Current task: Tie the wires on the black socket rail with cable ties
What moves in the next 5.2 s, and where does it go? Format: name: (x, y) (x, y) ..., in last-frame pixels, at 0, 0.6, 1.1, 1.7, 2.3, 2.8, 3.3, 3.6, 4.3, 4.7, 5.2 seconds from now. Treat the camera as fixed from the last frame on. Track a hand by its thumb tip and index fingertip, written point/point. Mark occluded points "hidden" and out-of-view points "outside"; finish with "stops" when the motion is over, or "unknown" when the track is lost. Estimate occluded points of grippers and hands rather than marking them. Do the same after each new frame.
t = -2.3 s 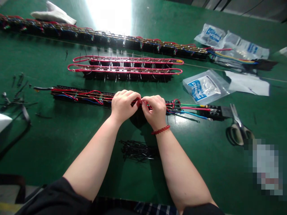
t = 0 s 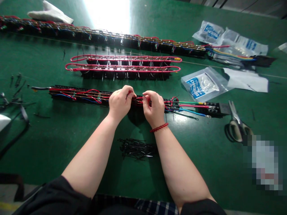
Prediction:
black socket rail with coloured wires: (136, 100) (136, 101) (136, 101) (135, 101) (130, 101) (128, 102) stops
black cable tie: hidden hidden hidden hidden hidden hidden hidden hidden (156, 158) (156, 159) (161, 162)
right hand: (144, 98)/(142, 94) (145, 98)/(142, 95) (144, 99)/(141, 97) (143, 99)/(140, 97) (150, 160)/(161, 140) (154, 164)/(163, 149) (159, 164)/(158, 157) (161, 165)/(159, 161) (161, 163)/(159, 161) (162, 165)/(160, 163) (171, 166)/(168, 163)

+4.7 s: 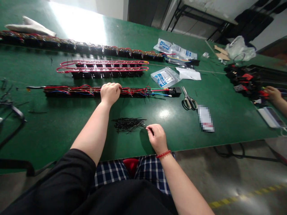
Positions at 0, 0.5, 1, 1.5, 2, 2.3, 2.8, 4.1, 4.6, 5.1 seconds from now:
black socket rail with coloured wires: (116, 92) (116, 92) (116, 92) (117, 92) (118, 90) (119, 90) (123, 91) (127, 90) (130, 90) (132, 91)
black cable tie: (143, 127) (147, 128) (152, 119) (154, 120) (152, 121) (152, 121) (153, 121) (155, 121) (149, 107) (127, 93)
left hand: (118, 87)/(121, 89) (118, 87)/(121, 89) (118, 89)/(122, 89) (124, 93)/(126, 89) (124, 91)/(119, 86) (122, 91)/(121, 87) (115, 89)/(119, 86) (118, 91)/(122, 86) (121, 91)/(126, 87) (118, 88)/(122, 88)
right hand: (148, 128)/(146, 129) (153, 128)/(151, 127) (155, 127)/(153, 121) (158, 126)/(154, 121) (157, 126)/(154, 123) (157, 126)/(153, 123) (156, 126)/(154, 124) (156, 126)/(154, 125) (150, 109)/(151, 109) (130, 94)/(130, 95)

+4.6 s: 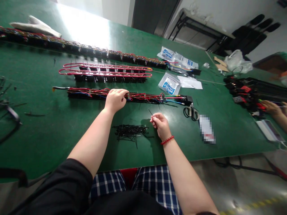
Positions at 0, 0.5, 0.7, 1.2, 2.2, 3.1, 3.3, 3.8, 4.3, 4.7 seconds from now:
black socket rail with coloured wires: (133, 97) (135, 97) (137, 96) (141, 95) stops
black cable tie: (152, 115) (130, 99) (129, 98) (131, 96) (131, 96) (130, 97) (130, 97) (130, 97) (132, 95) (132, 93)
left hand: (123, 97)/(128, 93) (121, 93)/(124, 93) (122, 93)/(125, 93) (130, 94)/(129, 95) (126, 96)/(126, 100) (127, 98)/(128, 100) (128, 98)/(128, 99) (128, 96)/(129, 97) (128, 93)/(129, 94) (127, 91)/(129, 93)
right hand: (152, 117)/(153, 117) (133, 101)/(133, 102) (132, 99)/(131, 100) (133, 98)/(132, 98) (132, 97)/(132, 95) (131, 98)/(130, 97) (131, 97)/(131, 97) (131, 98)/(131, 97) (135, 93)/(135, 95) (137, 92)/(137, 94)

